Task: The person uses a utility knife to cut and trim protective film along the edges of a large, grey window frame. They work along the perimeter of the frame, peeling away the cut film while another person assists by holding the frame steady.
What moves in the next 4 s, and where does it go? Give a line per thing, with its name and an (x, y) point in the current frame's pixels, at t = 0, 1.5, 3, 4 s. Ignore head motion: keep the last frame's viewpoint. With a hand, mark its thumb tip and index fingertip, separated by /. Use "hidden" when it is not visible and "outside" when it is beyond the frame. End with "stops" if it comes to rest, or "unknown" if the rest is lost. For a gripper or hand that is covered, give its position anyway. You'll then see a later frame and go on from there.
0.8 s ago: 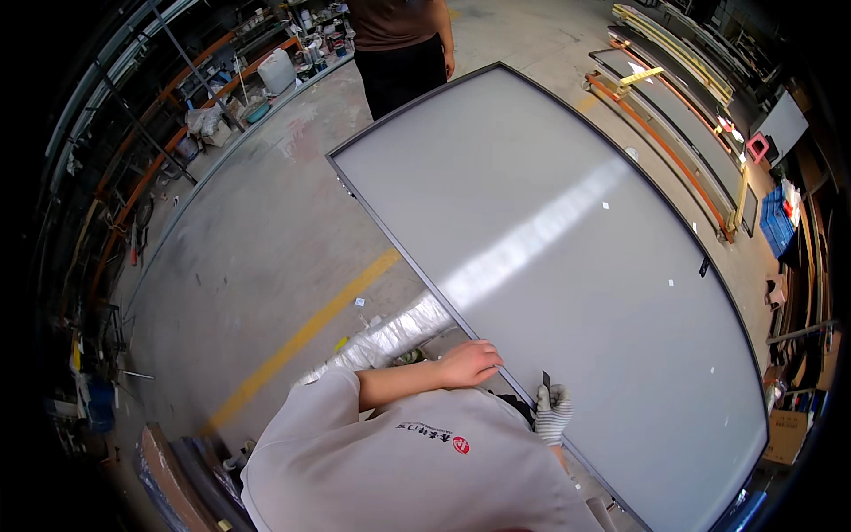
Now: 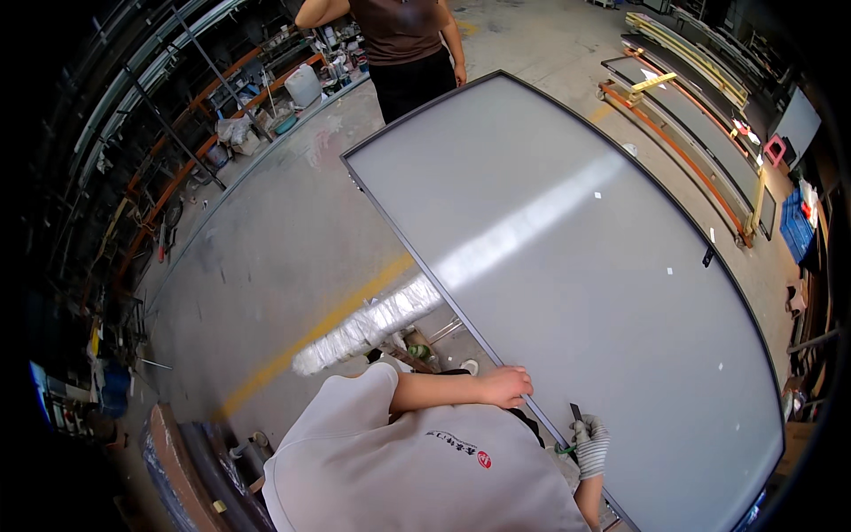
utility knife with green handle: (577, 424) (608, 421) (601, 418) (598, 465)
left hand: (520, 404)/(527, 396) (390, 200)/(370, 188) (495, 375)/(496, 369) (523, 404)/(528, 394)
right hand: (579, 421)/(578, 421) (617, 411)/(609, 418) (605, 406)/(604, 418) (597, 465)/(595, 466)

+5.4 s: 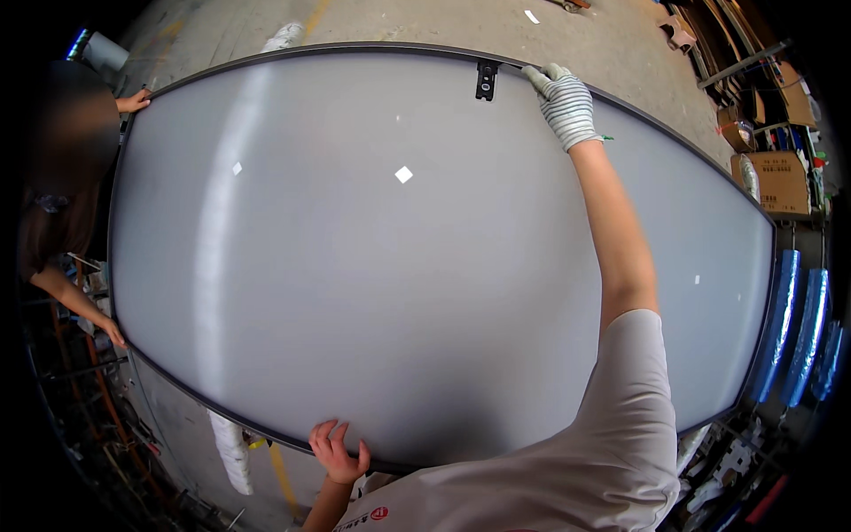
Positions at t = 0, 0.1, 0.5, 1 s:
utility knife with green handle: (535, 72) (537, 76) (526, 69) (498, 64)
right hand: (545, 85)/(526, 68) (548, 88)/(530, 72) (534, 80)/(518, 66) (511, 76)/(498, 62)

